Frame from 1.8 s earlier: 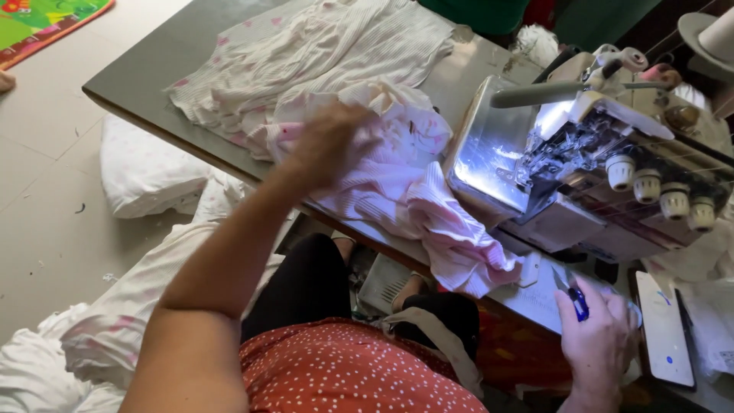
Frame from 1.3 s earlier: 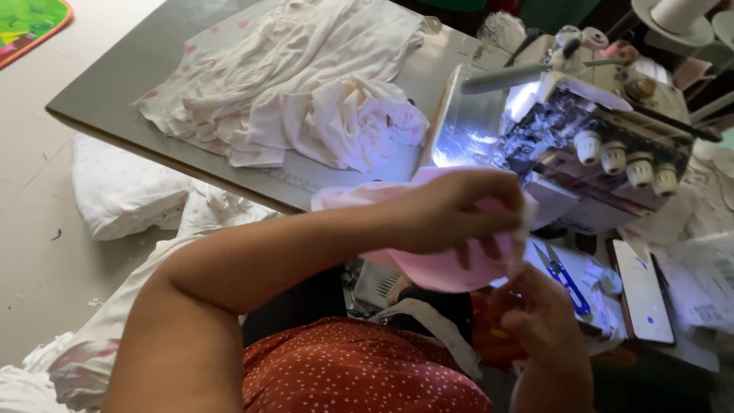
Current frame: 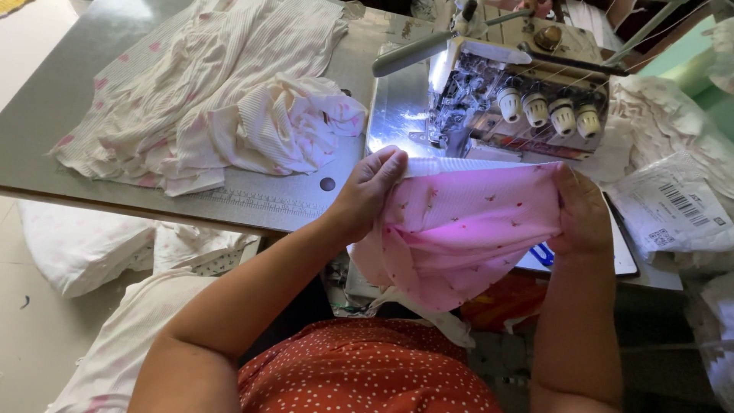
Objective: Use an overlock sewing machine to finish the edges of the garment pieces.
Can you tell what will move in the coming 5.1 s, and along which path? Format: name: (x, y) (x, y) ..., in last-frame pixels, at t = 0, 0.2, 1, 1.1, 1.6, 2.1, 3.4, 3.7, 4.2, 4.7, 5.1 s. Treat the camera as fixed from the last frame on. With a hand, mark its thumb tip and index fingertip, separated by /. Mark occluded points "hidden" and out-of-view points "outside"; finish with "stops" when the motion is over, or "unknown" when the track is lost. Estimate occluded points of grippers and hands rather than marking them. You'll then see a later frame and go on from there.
pink ribbed garment with small motifs: (464, 229) (464, 231) (377, 251) (378, 249) (285, 345) hidden hidden hidden hidden hidden hidden
white ribbed garment with pink hearts: (292, 124) (292, 124) (292, 124) (292, 124) (292, 124) (292, 124) (292, 124) (292, 124) (315, 122) (283, 118) (300, 145)
small white fabric band: hidden hidden hidden hidden hidden hidden (290, 112) (263, 192) (381, 288) (381, 265) (372, 248)
left hand: (403, 155)/(395, 176) (411, 160)/(405, 184) (342, 234)/(333, 226) (345, 242)/(340, 223) (179, 291)/(214, 253) outside (280, 80)/(275, 93) (319, 139)/(318, 140) (319, 151)/(325, 115) (285, 6)/(289, 28) outside
right hand: (562, 163)/(545, 179) (553, 165)/(538, 176) (421, 238)/(412, 227) (414, 231)/(412, 223) (379, 264)/(371, 250) (422, 196)/(416, 185) (411, 254)/(407, 159) (377, 211)/(377, 168) (388, 279)/(363, 260) (382, 254)/(357, 216) (333, 179)/(356, 130)

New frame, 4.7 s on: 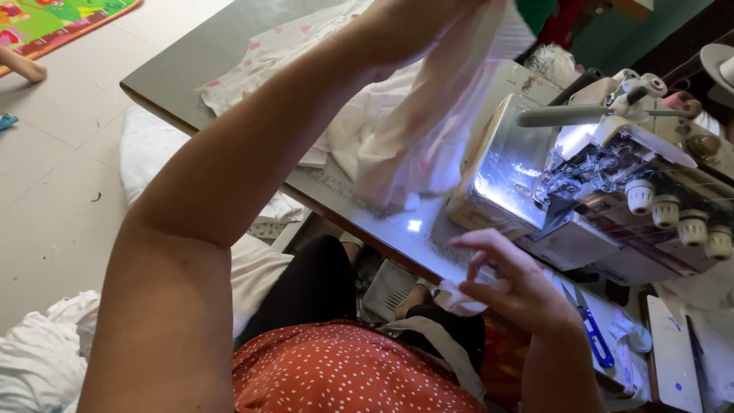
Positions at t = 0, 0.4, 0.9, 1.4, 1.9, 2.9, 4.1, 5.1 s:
white ribbed garment with pink hearts: (419, 132) (437, 165) (409, 161) (391, 228) (416, 205) (466, 206) (452, 185) (472, 203)
small white fabric band: (459, 299) (464, 282) (476, 256) (460, 291) (463, 291) (512, 284) (484, 295) (580, 324)
left hand: (481, 42)/(471, 60) (533, 6)/(537, 28) (425, 59)/(439, 70) (413, 192)/(421, 183) (461, 73)/(457, 80) (559, 152)/(555, 137) (518, 248)/(523, 219) (531, 323)/(521, 319)
right hand: (461, 290)/(452, 245) (454, 205)/(488, 168) (514, 204)/(518, 216) (470, 289)/(467, 275) (479, 272)/(468, 272) (540, 233)/(533, 239) (497, 263)/(487, 261) (660, 297)/(671, 302)

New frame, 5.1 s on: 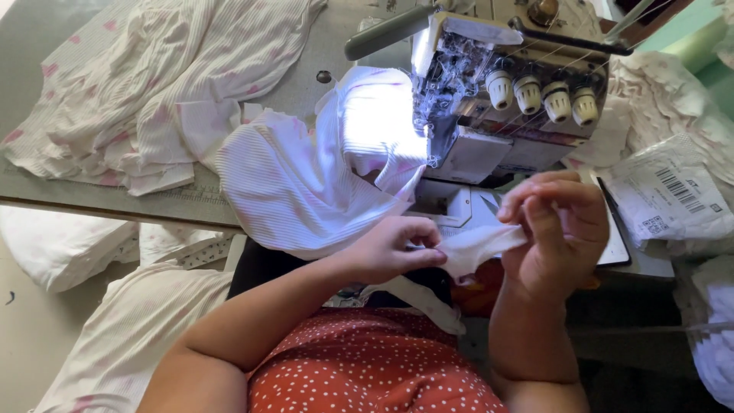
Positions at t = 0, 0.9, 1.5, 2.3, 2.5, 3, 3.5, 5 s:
white ribbed garment with pink hearts: (321, 178) (321, 178) (321, 178) (321, 178) (321, 178) (321, 178) (321, 178) (337, 193)
small white fabric band: (478, 247) (424, 257) (430, 248) (427, 249) (406, 246) (408, 231) (417, 199) (413, 170)
left hand: (445, 258)/(437, 258) (444, 227)/(439, 239) (435, 235)/(432, 234) (436, 245)/(429, 230) (436, 237)/(435, 230) (403, 221)/(408, 218) (407, 170)/(416, 164) (419, 145)/(418, 135)
right hand: (528, 196)/(538, 198) (454, 243)/(452, 240) (445, 245)/(436, 245) (441, 236)/(444, 237) (426, 245)/(428, 246) (429, 239)/(433, 242) (417, 209)/(434, 205) (446, 157)/(443, 160)

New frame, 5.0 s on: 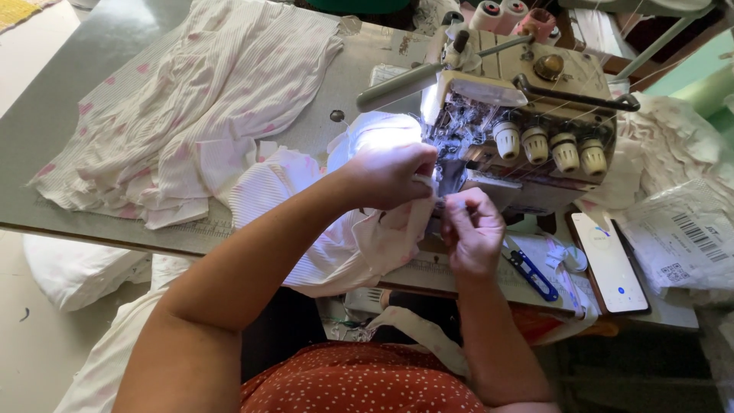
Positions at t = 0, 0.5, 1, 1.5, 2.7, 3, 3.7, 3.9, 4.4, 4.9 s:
white ribbed garment with pink hearts: (344, 235) (350, 233) (347, 233) (346, 226) (349, 230) (333, 193) (342, 221) (332, 207) (342, 245) (336, 248)
small white fabric band: (421, 212) (415, 210) (408, 203) (404, 197) (414, 187) (418, 182) (414, 193) (414, 194) (403, 192) (405, 203)
left hand: (427, 188)/(426, 179) (420, 184)/(410, 173) (415, 190)/(416, 169) (388, 208)/(402, 180) (403, 163)/(401, 166) (421, 177)/(423, 151) (422, 160)/(425, 132) (406, 246)/(400, 201) (343, 219)/(369, 203) (368, 204)/(387, 201)
right hand: (453, 201)/(450, 203) (487, 234)/(482, 219) (415, 221)/(411, 198) (416, 220)/(413, 195) (416, 218)/(413, 193) (419, 224)/(422, 198) (419, 211)/(427, 179) (431, 214)/(426, 186) (417, 204)/(418, 186) (417, 200)/(429, 187)

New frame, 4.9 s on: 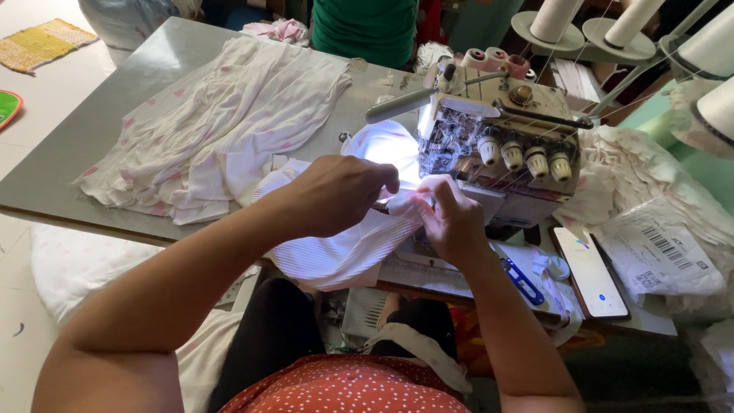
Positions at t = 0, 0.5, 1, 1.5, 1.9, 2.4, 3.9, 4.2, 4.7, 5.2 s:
white ribbed garment with pink hearts: (344, 235) (348, 234) (351, 236) (338, 195) (333, 203) (352, 226) (329, 205) (329, 202) (329, 197) (331, 195)
small white fabric band: (404, 197) (404, 195) (407, 197) (414, 202) (420, 206) (423, 221) (422, 212) (421, 190) (423, 199) (426, 196)
left hand: (373, 192)/(389, 192) (369, 197)/(377, 183) (397, 197)/(387, 191) (406, 207)/(429, 188) (416, 202)/(419, 196) (415, 187)/(416, 184) (422, 236)/(423, 209) (414, 200)/(414, 196) (412, 209)/(415, 214) (421, 209)/(418, 198)
right hand: (414, 200)/(425, 188) (416, 198)/(421, 196) (414, 193)/(421, 189) (407, 207)/(408, 204) (427, 209)/(425, 207) (426, 286)/(432, 282) (422, 233)/(435, 237) (428, 199)/(435, 180) (434, 191)/(433, 195) (448, 206)/(438, 198)

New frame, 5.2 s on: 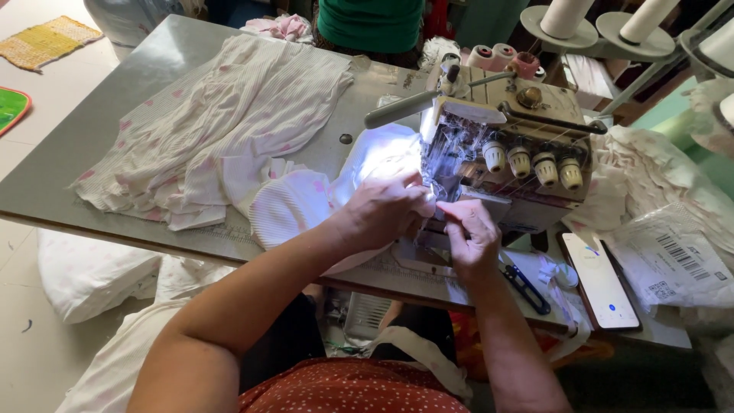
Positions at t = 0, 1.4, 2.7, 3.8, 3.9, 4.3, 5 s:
white ribbed garment with pink hearts: (327, 201) (339, 229) (348, 227) (356, 225) (356, 228) (351, 230) (351, 240)
small white fabric band: (425, 203) (403, 203) (442, 217) (451, 214) (447, 210) stops
left hand: (420, 217)/(418, 204) (371, 200)/(375, 188) (422, 223)/(419, 227) (428, 200)/(440, 201) (426, 213)/(440, 198) (424, 204)/(420, 197) (406, 208)/(408, 206)
right hand: (449, 214)/(438, 205) (430, 218)/(424, 211) (450, 245)/(444, 241) (464, 240)/(470, 216) (458, 237)/(461, 218) (458, 233)/(466, 226) (458, 231)/(460, 227)

